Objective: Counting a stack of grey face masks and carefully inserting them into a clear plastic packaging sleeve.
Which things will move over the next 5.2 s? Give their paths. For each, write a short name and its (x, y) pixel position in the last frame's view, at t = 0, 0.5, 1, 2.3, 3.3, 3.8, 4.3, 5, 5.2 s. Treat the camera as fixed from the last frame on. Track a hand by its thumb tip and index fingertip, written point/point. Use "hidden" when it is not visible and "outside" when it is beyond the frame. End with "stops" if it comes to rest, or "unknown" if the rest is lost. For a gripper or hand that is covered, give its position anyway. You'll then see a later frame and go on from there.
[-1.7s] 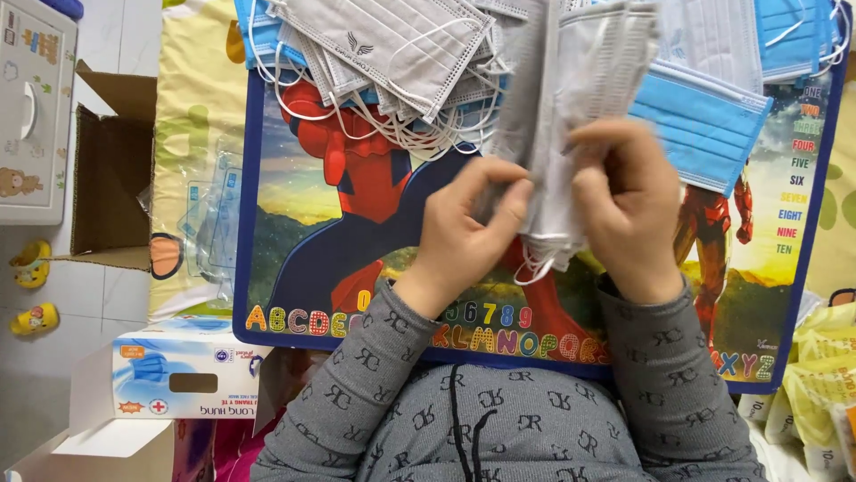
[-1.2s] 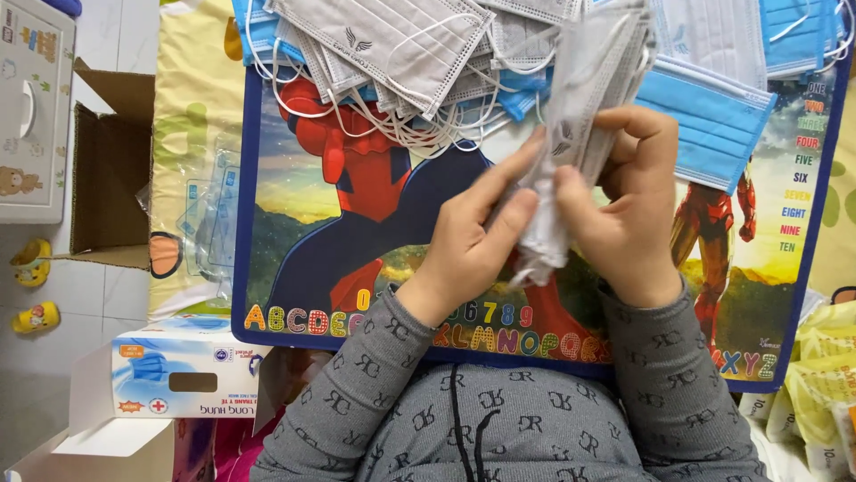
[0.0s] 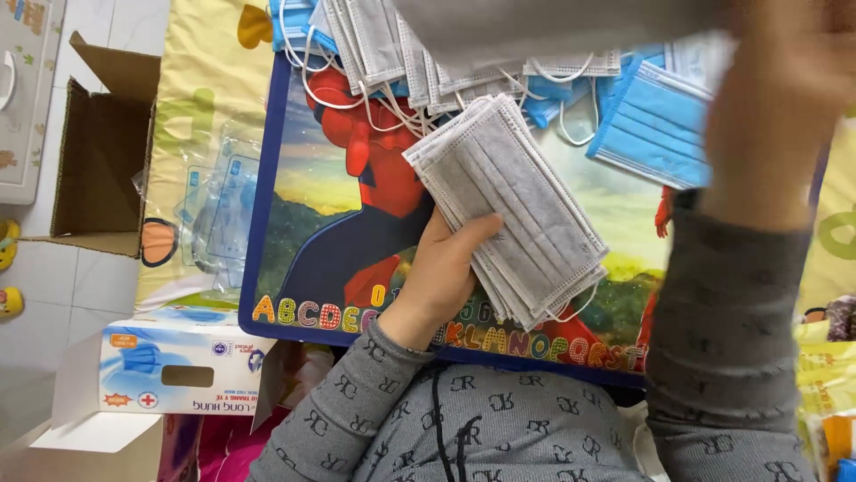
stack of grey face masks: (506, 210) (516, 219) (513, 216) (525, 208) (503, 179) (568, 190) (572, 219) (539, 164) (540, 158)
grey face mask: (562, 27) (515, 236) (509, 226) (527, 228) hidden hidden hidden hidden hidden
grey face mask: hidden (567, 17) (548, 11) (723, 204) (498, 181) hidden hidden hidden hidden
left hand: (490, 217)/(480, 177) (511, 222)/(504, 187) (508, 214)/(504, 179) (494, 200)/(515, 181) (471, 188)/(436, 148) (505, 213)/(482, 128) (520, 249)/(472, 157) (486, 194)/(464, 160) (488, 198)/(471, 166)
right hand: (781, 67)/outside (509, 111)/(500, 91) (566, 28)/(575, 5) (813, 165)/(802, 130) (550, 260)/(577, 169) (608, 216)/(644, 140) (595, 245)/(662, 165) (668, 181)/(670, 166) (628, 180)/(654, 146)

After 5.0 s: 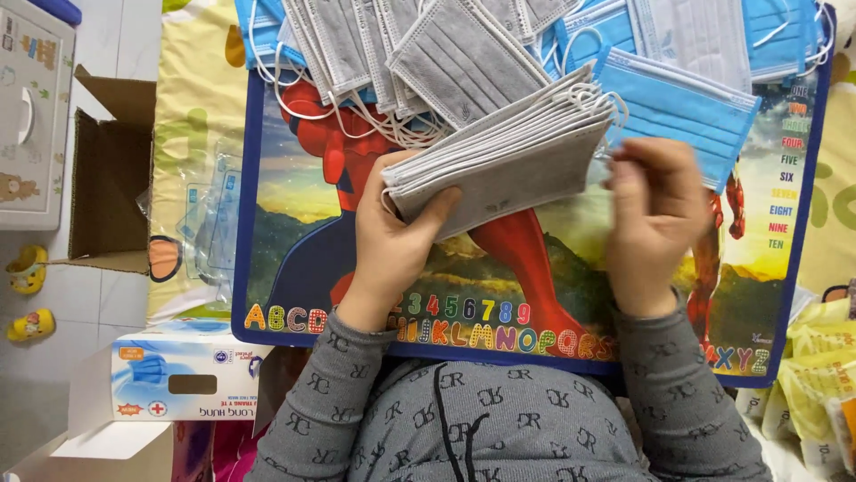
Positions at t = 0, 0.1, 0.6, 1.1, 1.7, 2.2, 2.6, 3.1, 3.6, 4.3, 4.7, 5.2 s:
right hand: (635, 164)/(635, 149) (592, 167)/(615, 130) (564, 202)/(576, 200) (547, 202)/(542, 190) (564, 182)/(574, 167) (566, 197)/(616, 158) (570, 204)/(608, 185) (568, 196)/(582, 180) (566, 179)/(580, 176) (545, 206)/(557, 189) (554, 202)/(563, 180) (557, 187)/(574, 165)

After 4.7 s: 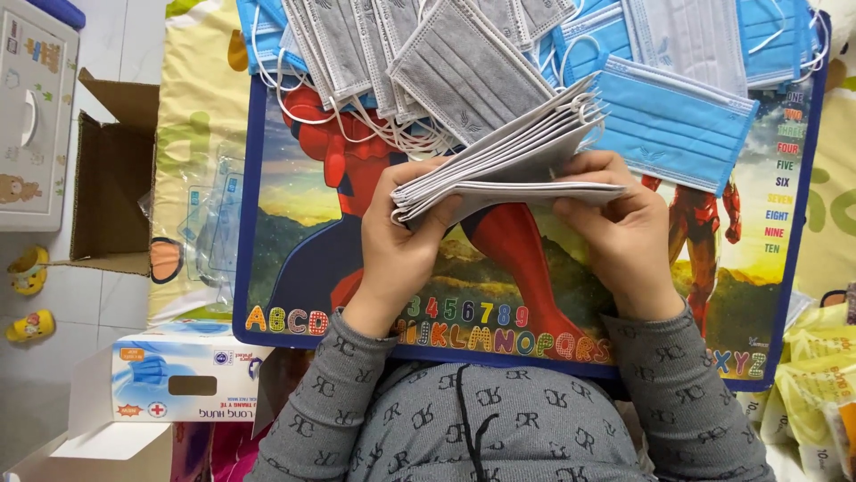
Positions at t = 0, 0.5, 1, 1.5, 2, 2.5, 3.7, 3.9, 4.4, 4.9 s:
stack of grey face masks: (506, 158) (509, 160) (509, 162) (509, 164) (508, 164) (508, 163) (513, 164) (512, 165) (505, 164) (509, 177)
right hand: (554, 205)/(563, 184) (556, 190)/(574, 169) (563, 193)/(625, 172) (551, 186)/(583, 168) (554, 192)/(608, 143) (552, 213)/(571, 164) (558, 193)/(620, 123) (554, 194)/(617, 128) (557, 195)/(592, 187) (538, 231)/(543, 178)

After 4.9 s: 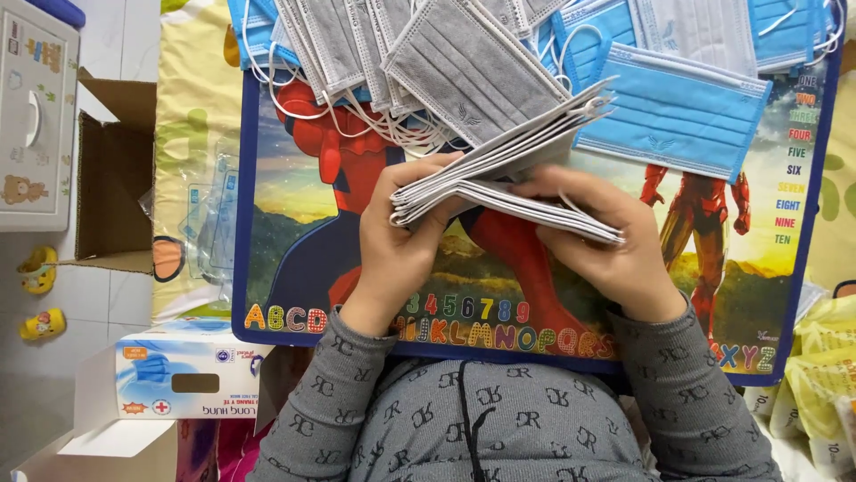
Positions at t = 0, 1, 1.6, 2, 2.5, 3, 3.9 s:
right hand: (537, 226)/(541, 171) (537, 215)/(543, 170) (539, 190)/(555, 176) (552, 198)/(586, 186) (542, 195)/(612, 126) (541, 200)/(555, 170) (544, 208)/(562, 182)

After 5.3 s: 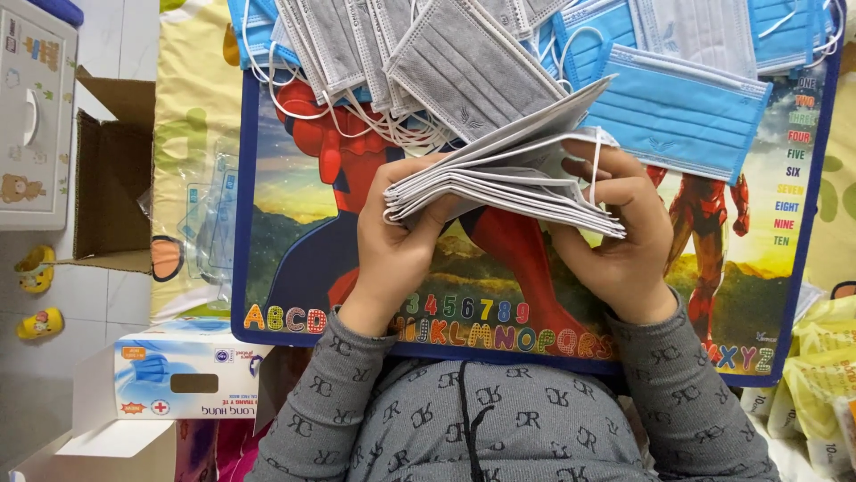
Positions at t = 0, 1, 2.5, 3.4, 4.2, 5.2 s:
stack of grey face masks: (506, 171) (506, 175) (511, 180) (512, 174) (509, 175) (513, 190)
right hand: (552, 204)/(579, 199) (570, 205)/(597, 206) (549, 210)/(562, 162) (553, 195)/(580, 169) (549, 193)/(573, 164) (541, 221)/(556, 179)

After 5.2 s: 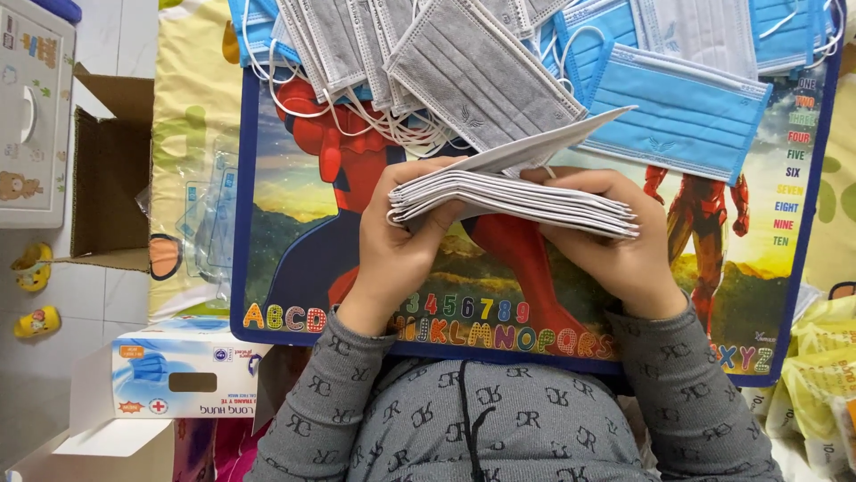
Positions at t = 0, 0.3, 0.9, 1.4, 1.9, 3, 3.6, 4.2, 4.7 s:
stack of grey face masks: (514, 190) (519, 193) (518, 191) (523, 184) (514, 189) (551, 149) stops
left hand: (458, 195)/(442, 169) (462, 200)/(451, 176) (463, 201)/(451, 175) (465, 202)/(436, 165) (469, 206)/(428, 158) (449, 191)/(442, 170) (460, 204)/(483, 196) (457, 204)/(468, 213) (455, 196)/(459, 201)
right hand: (541, 221)/(556, 179) (542, 229)/(552, 167) (541, 207)/(565, 170) (540, 199)/(583, 159) (531, 227)/(571, 151) (563, 179)/(605, 151) (575, 172)/(610, 149) stops

